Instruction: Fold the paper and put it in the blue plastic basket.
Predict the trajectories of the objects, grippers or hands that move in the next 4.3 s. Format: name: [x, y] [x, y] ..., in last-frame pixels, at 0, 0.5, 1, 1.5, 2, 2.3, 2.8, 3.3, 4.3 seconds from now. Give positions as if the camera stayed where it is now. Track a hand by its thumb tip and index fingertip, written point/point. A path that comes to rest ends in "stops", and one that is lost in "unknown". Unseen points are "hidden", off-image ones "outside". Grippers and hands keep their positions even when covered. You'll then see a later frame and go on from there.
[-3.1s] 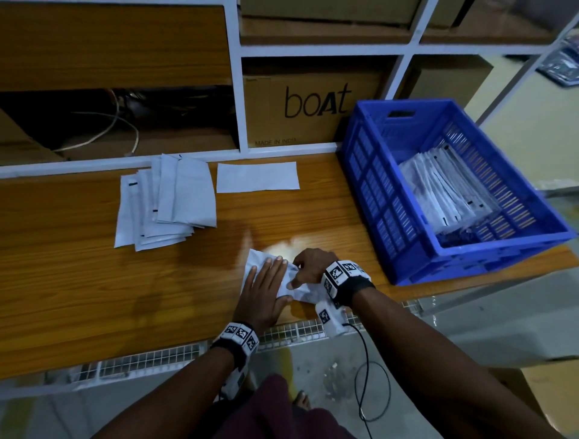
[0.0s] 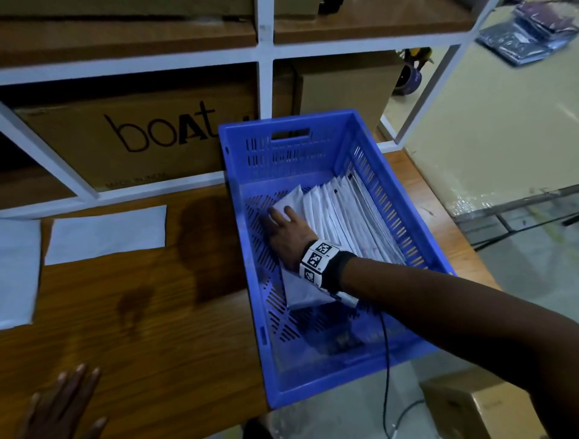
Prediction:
white paper envelope: hidden [300, 247] [301, 248] [300, 252] [302, 259] [296, 256] stops

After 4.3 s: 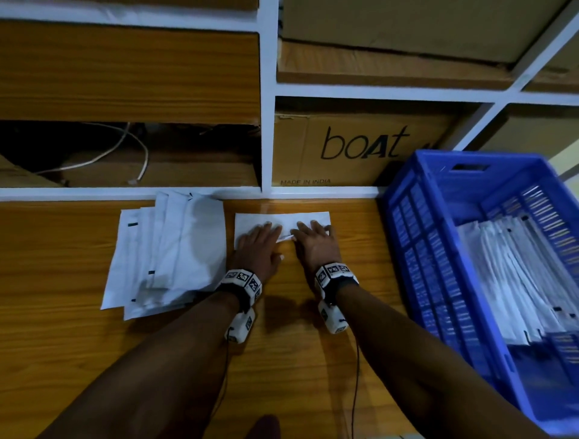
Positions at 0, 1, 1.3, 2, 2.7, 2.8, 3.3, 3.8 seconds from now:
white paper envelope: [282, 227] [297, 363] [302, 361] [302, 358] [302, 358] [301, 358] [304, 356] [329, 324]
left hand: [281, 254]/[278, 226] [282, 389]/[286, 346] [293, 378]/[298, 339] [296, 374]/[296, 338] [302, 369]/[297, 334] [301, 369]/[298, 333] [295, 361]/[297, 322] [303, 342]/[313, 335]
right hand: [297, 242]/[293, 233] [306, 391]/[302, 358] [305, 381]/[311, 348] [310, 372]/[311, 339] [310, 377]/[309, 343] [309, 376]/[309, 343] [330, 365]/[326, 327] [343, 350]/[338, 323]

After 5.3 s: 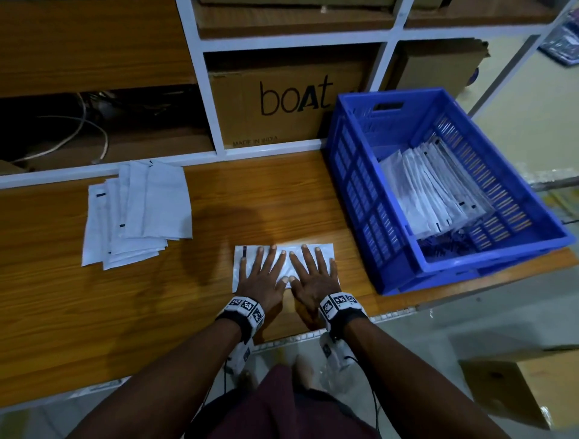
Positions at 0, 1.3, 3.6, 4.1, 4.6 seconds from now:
white paper envelope: [284, 266] [284, 265] [426, 119] [406, 154] [393, 189]
right hand: [291, 276]/[293, 254] [300, 272]/[303, 249] [442, 133]/[426, 98] [405, 158]/[400, 163] [394, 195]/[391, 157]

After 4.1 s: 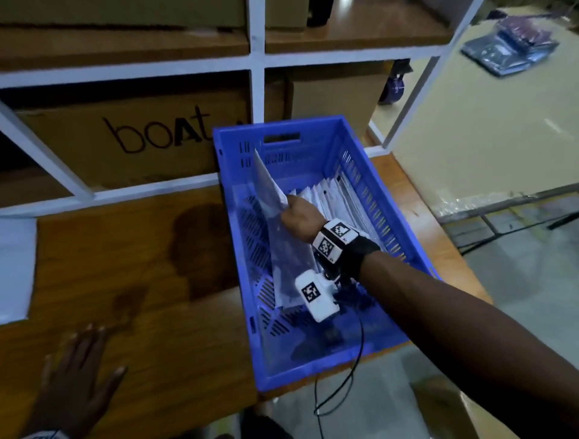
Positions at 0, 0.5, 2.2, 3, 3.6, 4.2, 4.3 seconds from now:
white paper envelope: [279, 206] [276, 244] [286, 245] [281, 252] stops
white paper envelope: [14, 269] [14, 269] [14, 269] [14, 269] [14, 269] [15, 264] [21, 258]
left hand: [119, 367]/[104, 330] [122, 366]/[108, 332] [123, 367]/[104, 330] [122, 369]/[100, 331] [107, 365]/[101, 326] outside outside
right hand: [277, 213]/[282, 213] [280, 250]/[278, 202] [274, 248]/[271, 215] [250, 247]/[261, 189] [88, 325]/[109, 258] outside outside

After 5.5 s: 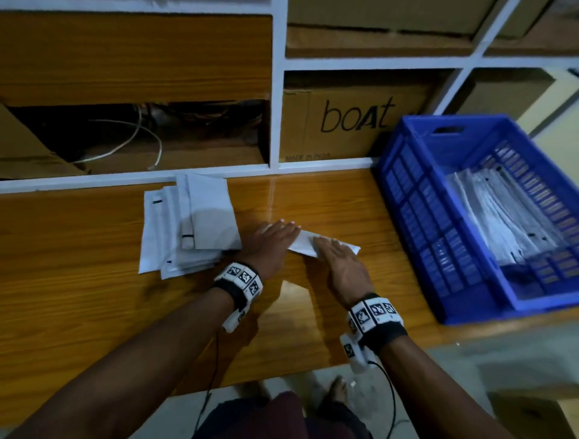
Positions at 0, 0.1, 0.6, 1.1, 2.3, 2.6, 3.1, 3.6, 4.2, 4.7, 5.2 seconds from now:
white paper envelope: [308, 243] [319, 255] [335, 288] [335, 289] [334, 288] [332, 288] [332, 288] [333, 289] [334, 285] [343, 259] [336, 290]
left hand: [283, 250]/[300, 224] [294, 267]/[313, 239] [336, 311]/[337, 281] [339, 302]/[332, 275] [336, 295]/[328, 270] [329, 296]/[324, 269] [337, 298]/[330, 269] [335, 301]/[330, 272] [329, 294]/[331, 260] [327, 272]/[338, 265] [340, 296]/[336, 270]
right hand: [338, 266]/[317, 237] [354, 287]/[334, 254] [346, 303]/[345, 276] [344, 300]/[345, 273] [339, 297]/[337, 272] [338, 298]/[336, 274] [344, 296]/[348, 271] [341, 299]/[340, 273] [360, 293]/[354, 259] [362, 272]/[355, 260] [348, 298]/[347, 272]

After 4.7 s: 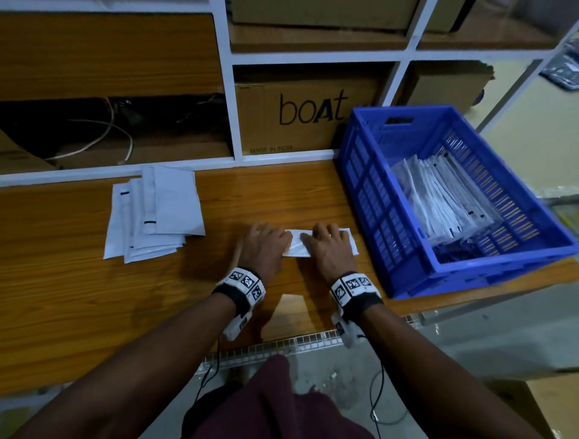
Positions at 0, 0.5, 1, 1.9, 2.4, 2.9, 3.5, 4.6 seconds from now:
white paper envelope: [301, 243] [298, 271] [298, 271] [298, 272] [298, 272] [298, 272] [299, 272] [316, 266]
left hand: [278, 251]/[289, 244] [295, 274]/[293, 251] [296, 275]/[292, 254] [292, 281]/[289, 256] [289, 282]/[284, 255] [291, 287]/[285, 258] [292, 290]/[287, 258] [300, 285]/[270, 249]
right hand: [311, 249]/[306, 239] [299, 274]/[300, 251] [299, 277]/[300, 254] [305, 276]/[313, 254] [293, 282]/[294, 259] [302, 282]/[304, 258] [291, 292]/[293, 264] [300, 281]/[290, 256]

